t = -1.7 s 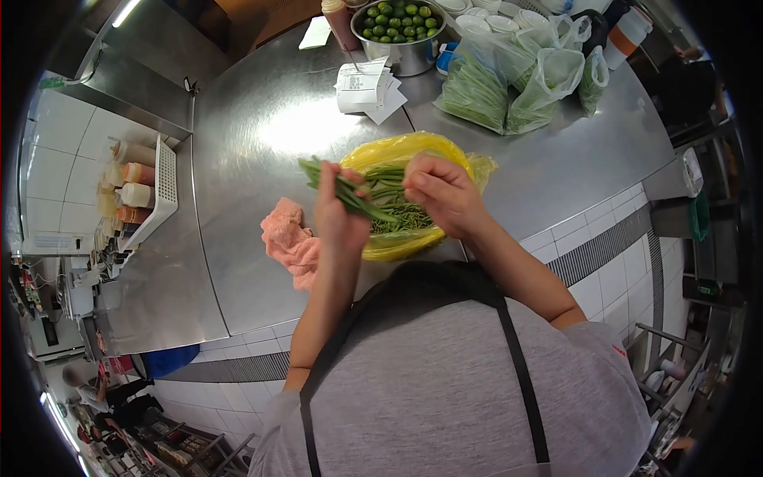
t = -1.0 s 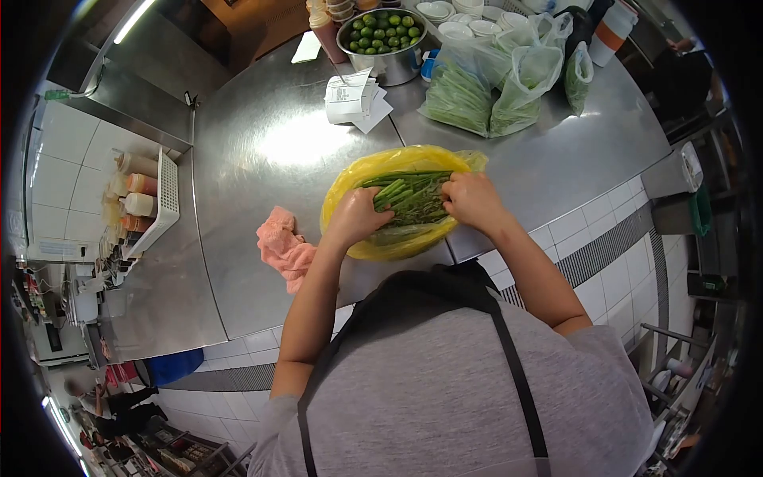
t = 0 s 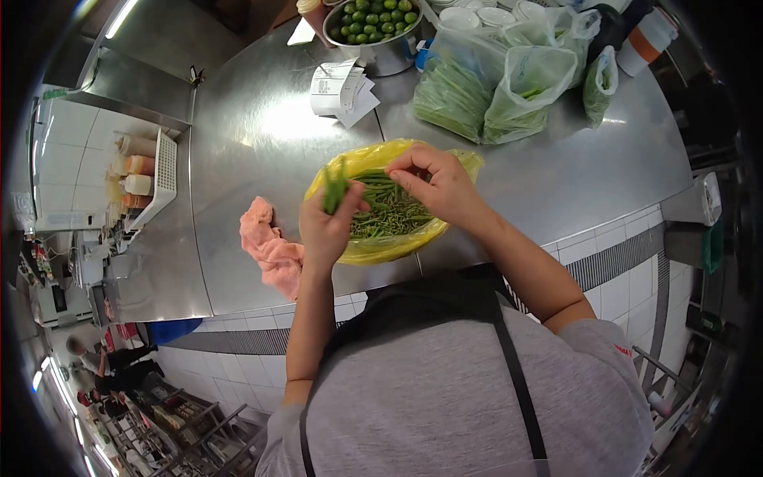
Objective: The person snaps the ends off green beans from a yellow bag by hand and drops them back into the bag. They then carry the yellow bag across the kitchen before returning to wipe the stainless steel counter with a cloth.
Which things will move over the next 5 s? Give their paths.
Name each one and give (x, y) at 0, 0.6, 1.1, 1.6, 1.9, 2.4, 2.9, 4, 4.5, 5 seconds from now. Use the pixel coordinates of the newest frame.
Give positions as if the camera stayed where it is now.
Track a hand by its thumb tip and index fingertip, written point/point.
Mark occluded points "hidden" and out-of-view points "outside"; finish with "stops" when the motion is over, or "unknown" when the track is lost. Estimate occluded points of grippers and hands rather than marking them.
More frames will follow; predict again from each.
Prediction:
bunch of green beans: (333, 198) (314, 213) (318, 232) (280, 222) (310, 210) (352, 200) (294, 197) (349, 194) (368, 200) (371, 206)
left hand: (357, 187)/(359, 188) (313, 192)/(323, 188) (324, 211)/(327, 203) (267, 195)/(273, 199) (335, 203)/(335, 198) (369, 197)/(361, 194) (301, 178)/(313, 186) (364, 188)/(361, 178) (385, 198)/(377, 186) (378, 207)/(376, 196)
right hand: (397, 177)/(395, 170) (385, 191)/(384, 194) (369, 165)/(369, 169) (366, 212)/(364, 203) (358, 199)/(358, 192) (394, 180)/(389, 169) (379, 191)/(376, 187) (396, 194)/(393, 185) (401, 197)/(398, 184) (409, 177)/(410, 171)

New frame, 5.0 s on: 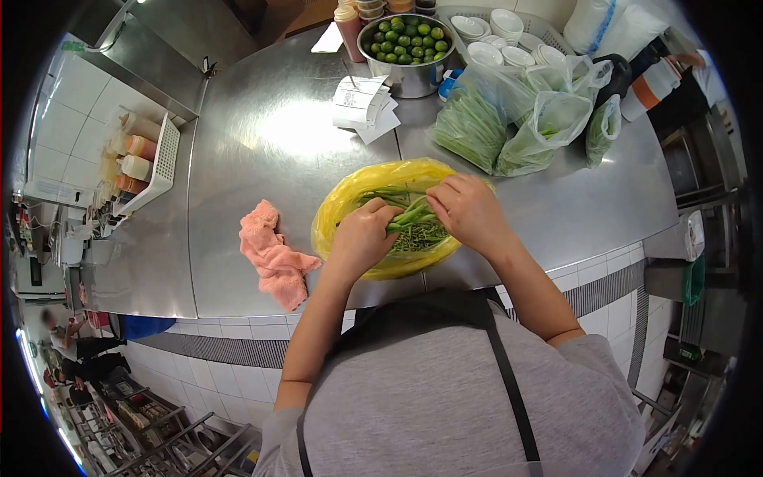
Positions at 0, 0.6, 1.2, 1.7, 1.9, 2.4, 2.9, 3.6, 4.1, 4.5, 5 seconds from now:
bunch of green beans: (391, 223) (335, 204) (351, 208) (343, 206) (346, 209) (334, 203) (397, 209) (337, 209) (334, 230) (268, 230) (379, 203)
left hand: (398, 224)/(397, 213) (352, 187)/(358, 187) (355, 187)/(368, 188) (348, 185)/(360, 186) (351, 187)/(361, 188) (338, 181)/(338, 177) (413, 211)/(408, 196) (326, 186)/(339, 197) (329, 206)/(349, 214) (262, 210)/(281, 223) (390, 200)/(386, 191)
right hand: (433, 199)/(434, 193) (408, 216)/(402, 207) (411, 247)/(406, 247) (417, 222)/(407, 210) (416, 226)/(411, 219) (434, 209)/(442, 210) (436, 209)/(440, 205) (409, 191)/(406, 196) (425, 166)/(415, 176) (427, 210)/(428, 202) (415, 202)/(419, 201)

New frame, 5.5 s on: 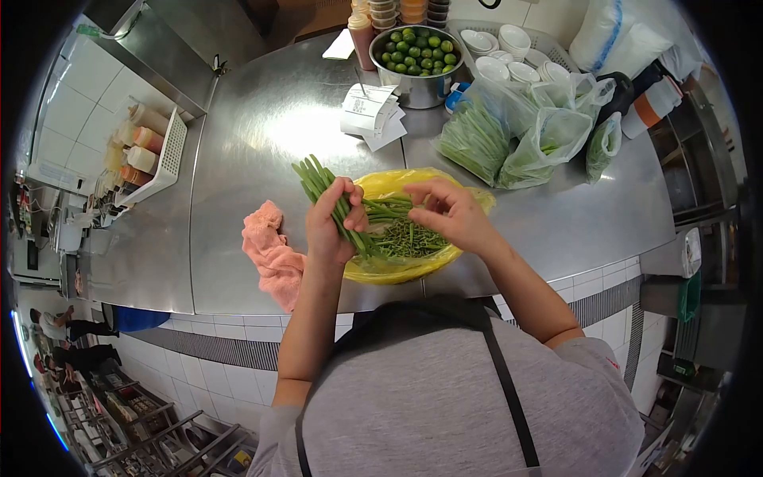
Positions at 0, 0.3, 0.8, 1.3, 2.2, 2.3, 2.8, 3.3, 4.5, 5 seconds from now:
bunch of green beans: (334, 205) (326, 217) (358, 206) (334, 209) (334, 218) (357, 214) (377, 206) (329, 212) (392, 216) (333, 208)
left hand: (334, 181)/(347, 187) (315, 189)/(325, 200) (382, 203)/(383, 210) (345, 184)/(355, 186) (347, 195)/(348, 204) (380, 204)/(378, 204) (400, 204)/(396, 207) (326, 186)/(335, 188) (401, 218)/(396, 207) (344, 183)/(347, 182)
right hand: (412, 213)/(411, 200) (429, 190)/(422, 188) (422, 211)/(424, 209) (411, 220)/(410, 208) (417, 208)/(419, 206) (415, 208)/(419, 206) (414, 201)/(418, 202) (396, 231)/(395, 231) (423, 209)/(425, 206) (399, 229)/(396, 227)

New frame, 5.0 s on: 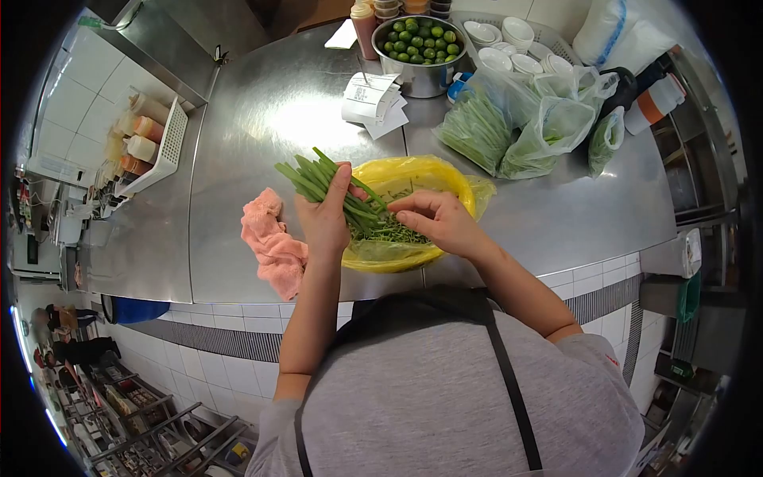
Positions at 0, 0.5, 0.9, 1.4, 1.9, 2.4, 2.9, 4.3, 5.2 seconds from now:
bunch of green beans: (333, 192) (338, 207) (377, 205) (377, 210) (327, 200) (307, 208) (370, 206) (291, 227) (364, 209)
left hand: (344, 167)/(347, 166) (364, 189)/(358, 188) (394, 206)/(387, 195) (401, 210)/(392, 200) (336, 178)/(337, 174) (312, 184)/(315, 183) (379, 212)/(372, 209) (290, 197)/(289, 197) (392, 206)/(395, 200)
right hand: (399, 215)/(396, 213) (402, 198)/(401, 192) (406, 204)/(403, 196) (411, 203)/(409, 200) (389, 215)/(387, 206) (387, 213)/(390, 207) (387, 210)/(392, 202) (366, 216)/(371, 212) (406, 177)/(404, 175)

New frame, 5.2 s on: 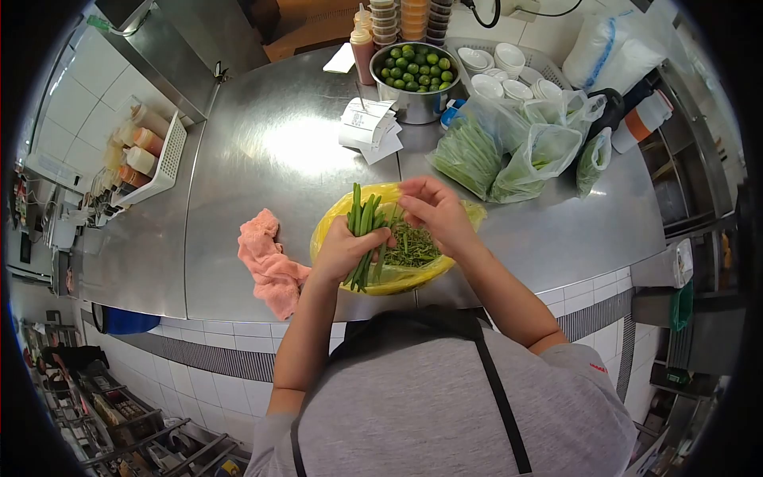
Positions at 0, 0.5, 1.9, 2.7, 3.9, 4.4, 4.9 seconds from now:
bunch of green beans: (361, 233) (365, 236) (294, 237) (313, 237) (323, 221) (519, 203) (570, 137)
clear plastic bag of green beans: (535, 163) (535, 163) (535, 163) (535, 163) (535, 163) (535, 163) (522, 171)
left hand: (388, 230)/(390, 225) (377, 250)/(372, 243) (296, 210)/(295, 207) (334, 220)/(331, 223) (316, 197)/(314, 185) (516, 219)/(502, 123) (524, 148)/(527, 131)
right hand: (401, 203)/(400, 201) (401, 236)/(400, 228) (377, 245)/(373, 240) (429, 217)/(430, 214) (385, 207)/(376, 197) (511, 188)/(500, 175) (551, 129)/(555, 129)

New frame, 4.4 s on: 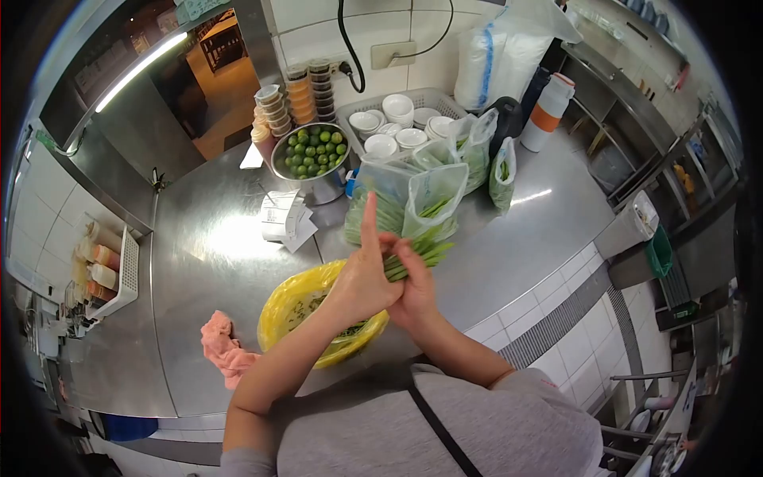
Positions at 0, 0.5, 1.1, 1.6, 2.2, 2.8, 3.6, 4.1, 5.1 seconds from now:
bunch of green beans: (408, 259) (445, 176) (409, 211) hidden hidden hidden hidden hidden hidden
yellow plastic bag: (322, 314) (322, 314) (322, 314) (314, 314) (293, 309) (297, 303) (297, 303) (297, 303) (308, 306)
single green bean: hidden hidden hidden (345, 314) (345, 314) (312, 296) (293, 299) (266, 306) (304, 370)
clear plastic bag of green beans: (432, 205) (420, 220) (418, 205) stops
left hand: (407, 275)/(366, 196) (410, 202)/(412, 183) (350, 248)/(353, 227) (276, 343)/(269, 324) (259, 331)/(251, 305) (291, 311)/(285, 294) (287, 309)/(285, 305) (259, 303)/(267, 298) (305, 374)/(301, 371)
right hand: (394, 249)/(381, 240) (424, 177)/(427, 175) (416, 202)/(419, 184) (359, 279)/(356, 273) (338, 274)/(336, 260) (327, 296)/(323, 289) (299, 301)/(299, 298) (300, 303)/(299, 311) (314, 314)/(300, 306)

